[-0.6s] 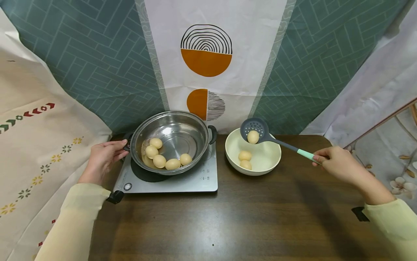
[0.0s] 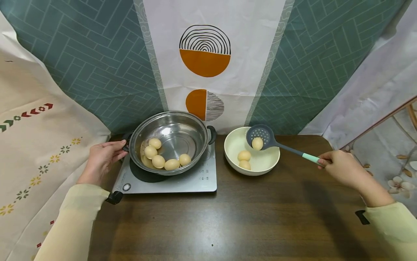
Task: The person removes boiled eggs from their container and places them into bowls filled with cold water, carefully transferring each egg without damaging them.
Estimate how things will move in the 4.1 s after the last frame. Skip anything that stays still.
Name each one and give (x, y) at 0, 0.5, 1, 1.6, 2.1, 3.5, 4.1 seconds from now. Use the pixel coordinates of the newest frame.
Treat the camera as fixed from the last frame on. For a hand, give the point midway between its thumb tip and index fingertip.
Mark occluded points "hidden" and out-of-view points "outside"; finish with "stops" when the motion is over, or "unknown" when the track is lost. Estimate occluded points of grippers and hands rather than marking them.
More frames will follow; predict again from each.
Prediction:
gray slotted spoon with mint handle: (279, 145) (274, 146) (264, 147) (265, 143) (268, 142) (269, 135) (261, 128)
light brown egg: (257, 144) (253, 147) (244, 150) (243, 147) (247, 147) (245, 150) (245, 150)
right hand: (316, 163) (310, 163) (300, 162) (304, 158) (308, 157) (309, 152) (303, 147)

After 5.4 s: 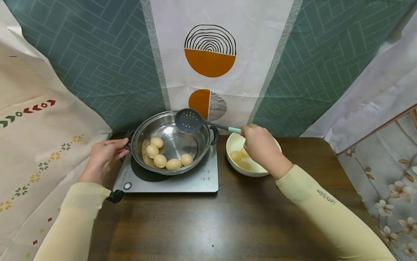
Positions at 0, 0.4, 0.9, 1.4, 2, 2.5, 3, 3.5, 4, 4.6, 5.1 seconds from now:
gray slotted spoon with mint handle: (207, 123) (193, 126) (185, 133) (182, 138) (182, 146) (183, 147) (186, 139) (195, 137) (200, 135) (213, 133) (224, 127)
light brown egg: (156, 143) (156, 143) (156, 143) (156, 150) (161, 153) (161, 152) (165, 142) (180, 138) (183, 137) (195, 133) (208, 126)
right hand: (242, 135) (227, 137) (215, 139) (215, 145) (217, 150) (217, 153) (222, 148) (230, 147) (235, 147) (246, 145) (261, 144)

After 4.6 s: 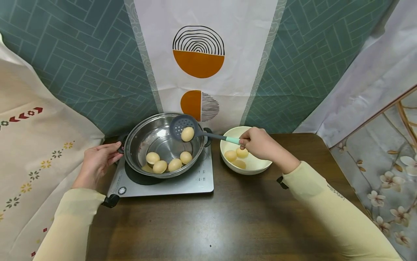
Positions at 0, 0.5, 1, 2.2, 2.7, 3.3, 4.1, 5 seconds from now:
gray slotted spoon with mint handle: (205, 133) (216, 128) (232, 127) (274, 143) (274, 145) (270, 147) (261, 148) (261, 143)
light brown egg: (188, 134) (200, 127) (217, 125) (257, 139) (252, 141) (246, 145) (237, 147) (237, 144)
right hand: (238, 144) (253, 143) (269, 144) (307, 162) (306, 164) (303, 164) (296, 162) (297, 157)

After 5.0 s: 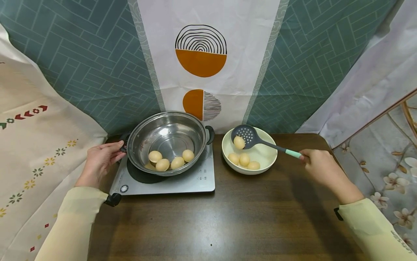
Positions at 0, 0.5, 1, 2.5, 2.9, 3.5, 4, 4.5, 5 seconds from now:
gray slotted spoon with mint handle: (263, 142) (264, 141) (265, 137) (212, 119) (191, 131) (180, 143) (173, 150) (173, 155) (177, 150)
light brown egg: (239, 143) (240, 144) (237, 151) stops
light brown egg: (155, 157) (155, 157) (155, 157) (155, 157) (155, 157) (155, 157) (152, 165) (149, 163) (154, 154)
right hand: (299, 157) (302, 160) (302, 155) (255, 132) (233, 139) (215, 150) (208, 155) (206, 158) (212, 155)

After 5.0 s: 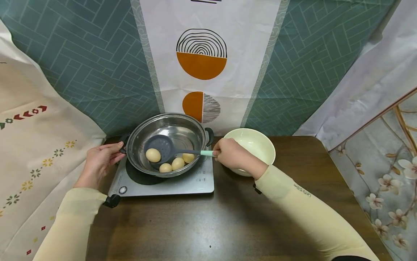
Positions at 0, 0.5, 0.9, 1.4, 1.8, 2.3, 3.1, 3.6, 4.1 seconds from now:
gray slotted spoon with mint handle: (177, 151) (182, 150) (191, 144) (212, 134) (235, 131) (265, 139) (271, 147) (268, 147) (266, 145)
light brown egg: (153, 155) (159, 152) (165, 146) (188, 133) (212, 126) (241, 133) (247, 144) (245, 146) (244, 146)
right hand: (212, 157) (217, 156) (226, 154) (249, 148) (272, 148) (297, 158) (303, 164) stops

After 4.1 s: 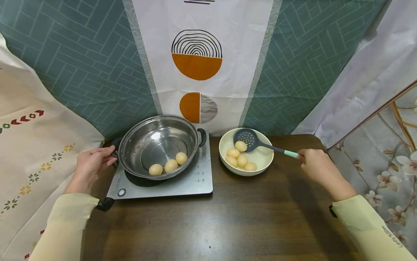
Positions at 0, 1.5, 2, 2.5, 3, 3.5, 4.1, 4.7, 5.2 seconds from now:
gray slotted spoon with mint handle: (263, 144) (261, 129) (227, 118) (183, 142) (174, 151) (170, 156) (172, 161) (178, 153) (184, 148)
light brown egg: (156, 170) (156, 170) (156, 170) (156, 170) (156, 170) (156, 170) (150, 170) (156, 160) (163, 153)
right hand: (299, 160) (298, 147) (264, 136) (222, 149) (211, 153) (207, 158) (208, 162) (216, 158) (224, 157)

